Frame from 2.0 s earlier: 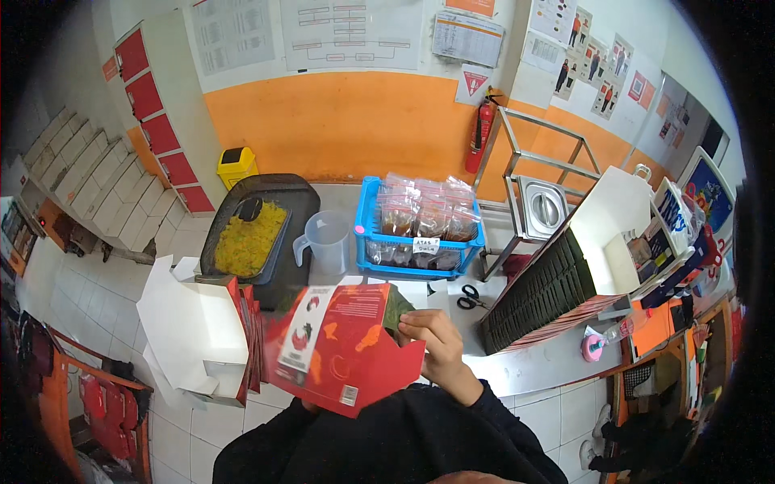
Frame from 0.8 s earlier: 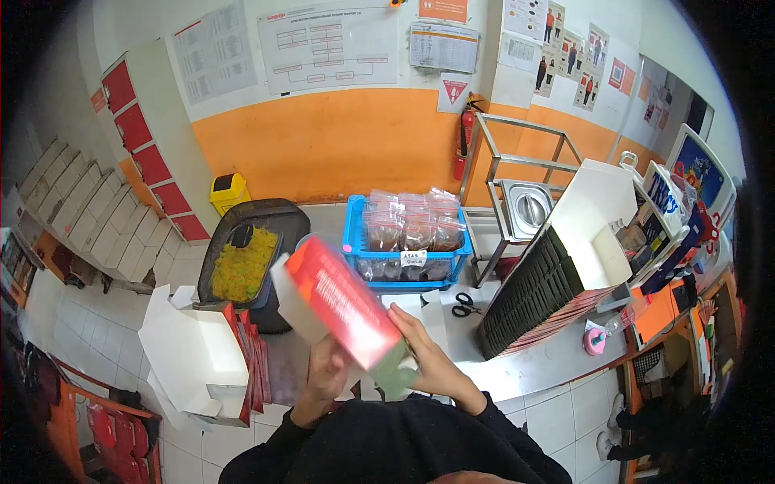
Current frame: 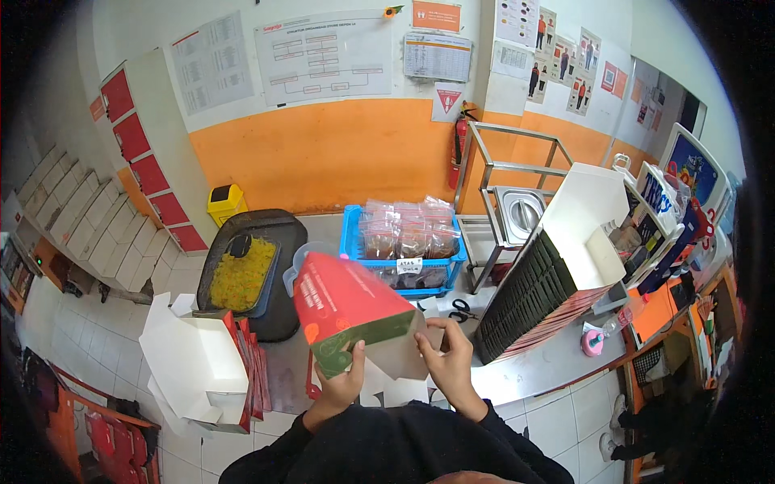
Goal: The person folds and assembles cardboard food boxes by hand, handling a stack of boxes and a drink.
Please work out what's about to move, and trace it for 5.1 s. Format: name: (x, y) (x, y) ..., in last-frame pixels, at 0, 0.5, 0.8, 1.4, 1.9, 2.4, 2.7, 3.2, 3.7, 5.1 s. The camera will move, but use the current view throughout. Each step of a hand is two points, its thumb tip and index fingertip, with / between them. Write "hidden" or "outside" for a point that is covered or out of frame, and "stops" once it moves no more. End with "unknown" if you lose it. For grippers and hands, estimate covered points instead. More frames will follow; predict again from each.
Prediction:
red and green cardboard food box with white interior: (357, 315) (337, 341) (325, 330) (332, 313) (323, 327) (317, 326) (320, 330) (345, 335) (347, 331) (358, 350)
left hand: (360, 345)/(353, 330) (360, 345)/(352, 334) (364, 346)/(367, 342) (383, 363)/(381, 345) (375, 351)/(383, 334) (364, 352)/(373, 336) (362, 355)/(369, 345) (365, 349)/(371, 340) (367, 349)/(370, 342) (349, 392)/(339, 393)
right hand: (420, 332)/(423, 320) (404, 356)/(389, 338) (389, 356)/(385, 342) (379, 377)/(372, 361) (397, 353)/(394, 335) (394, 354)/(394, 342) (402, 363)/(398, 354) (384, 362)/(381, 347) (382, 352)/(382, 341) (410, 372)/(407, 355)

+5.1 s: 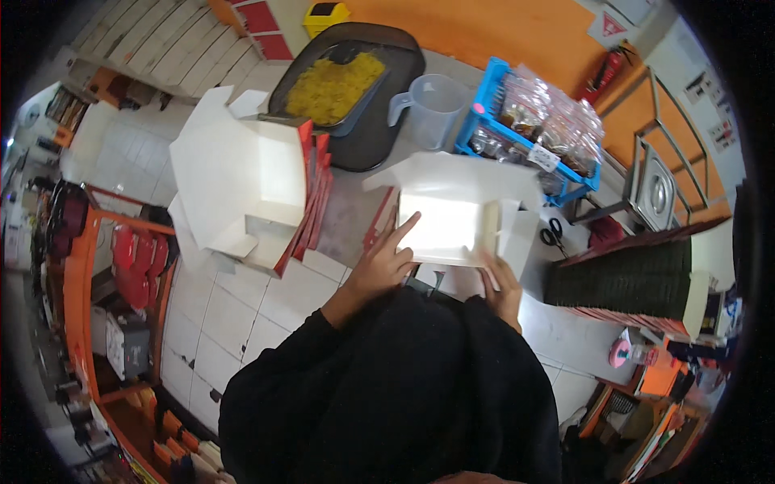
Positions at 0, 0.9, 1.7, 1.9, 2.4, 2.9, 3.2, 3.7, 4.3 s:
red and green cardboard food box with white interior: (448, 220) (211, 189) (180, 212) (211, 201) (224, 194) (215, 187) (231, 192) stops
red and green cardboard food box with white interior: (484, 273) (484, 273) (484, 273) (484, 273) (484, 273) (484, 273) (484, 273) (460, 227) (453, 227)
left hand: (413, 263)/(402, 261) (252, 260)/(245, 270) (218, 296)/(210, 307) (235, 279)/(225, 279) (267, 244)/(256, 229) (276, 233)/(270, 222) (339, 225)/(330, 204) (410, 237)/(380, 201) (424, 214)/(412, 193)
right hand: (482, 270)/(490, 250) (503, 246)/(515, 226) (502, 252)/(510, 233) (497, 253)/(504, 233) (514, 260)/(522, 244) (509, 265)/(516, 251) (513, 267)/(530, 256) (500, 263)/(521, 253) (506, 257)/(505, 257)

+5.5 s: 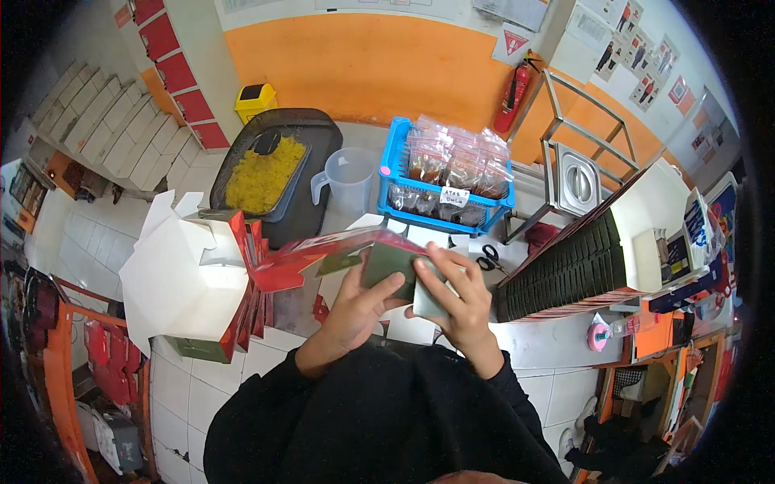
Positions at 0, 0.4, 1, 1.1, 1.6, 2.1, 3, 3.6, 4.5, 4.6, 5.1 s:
red and green cardboard food box with white interior: (357, 260) (344, 242) (337, 276) (341, 292) (351, 281) (364, 204) (381, 236) (391, 235) (335, 245) (334, 252) (352, 264)
left hand: (393, 274)/(391, 248) (384, 279)/(407, 277) (388, 289)/(401, 277) (383, 293)/(394, 278) (388, 297)/(392, 273) (376, 307)/(378, 278) (392, 284)/(393, 268) (390, 288)/(396, 278) (391, 274)/(399, 256) (383, 272)/(390, 257) (390, 277)/(394, 267)
right hand: (415, 309)/(424, 260) (395, 315)/(398, 270) (407, 297)/(402, 284) (409, 290)/(408, 275) (398, 291)/(422, 262) (425, 324)/(433, 256) (432, 291)/(429, 269) (406, 303)/(416, 283) (416, 288)/(429, 279) (426, 289)/(434, 282) (411, 297)/(413, 282)

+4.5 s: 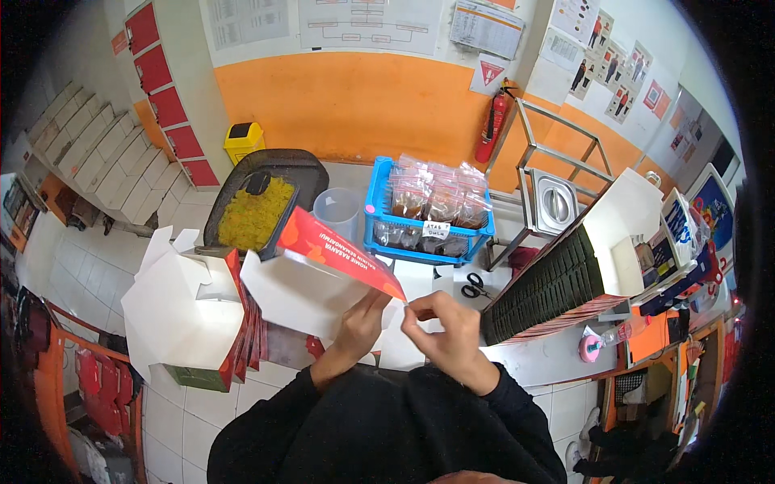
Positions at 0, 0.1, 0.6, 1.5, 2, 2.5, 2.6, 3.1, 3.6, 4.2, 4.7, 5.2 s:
red and green cardboard food box with white interior: (327, 278) (326, 285) (343, 295) (389, 270) (379, 278) (381, 331) (383, 339) (363, 299) (377, 274) (205, 249) (184, 266) (182, 276)
left hand: (380, 305)/(387, 288) (373, 304)/(378, 289) (379, 307)/(382, 298) (353, 320)/(363, 316) (367, 346)/(322, 293) (344, 329)/(348, 318) (348, 335)/(352, 325) (328, 303)/(320, 290) (341, 316)/(314, 283) (201, 369)/(169, 378) (195, 361)/(154, 362) (202, 358)/(158, 355)
right hand: (403, 315)/(415, 306) (412, 315)/(419, 308) (399, 324)/(400, 310) (454, 298)/(453, 274) (445, 312)/(447, 270) (427, 322)/(425, 292) (434, 320)/(425, 299) (428, 322)/(425, 300) (450, 274)/(431, 265) (269, 191)/(269, 202) (208, 199)/(227, 210) (208, 229)/(210, 216)

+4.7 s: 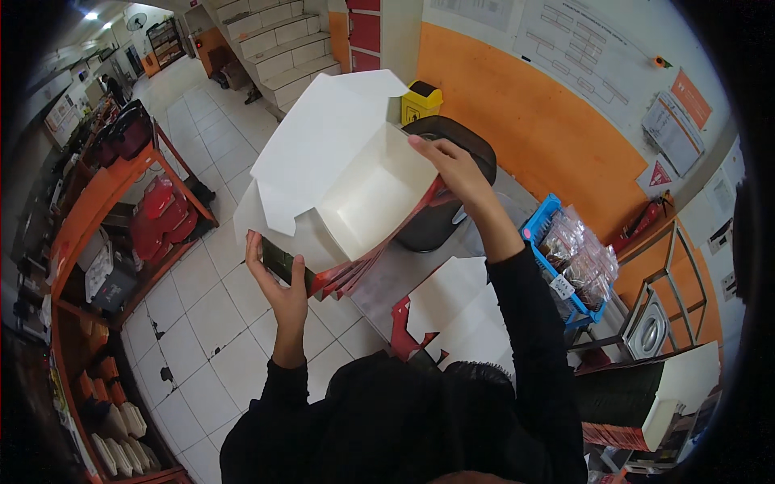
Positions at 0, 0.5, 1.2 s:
red and green cardboard food box with white interior: (351, 172) (339, 178) (330, 185)
right hand: (419, 133)/(419, 152) (397, 156)/(399, 147) (383, 176)/(397, 159)

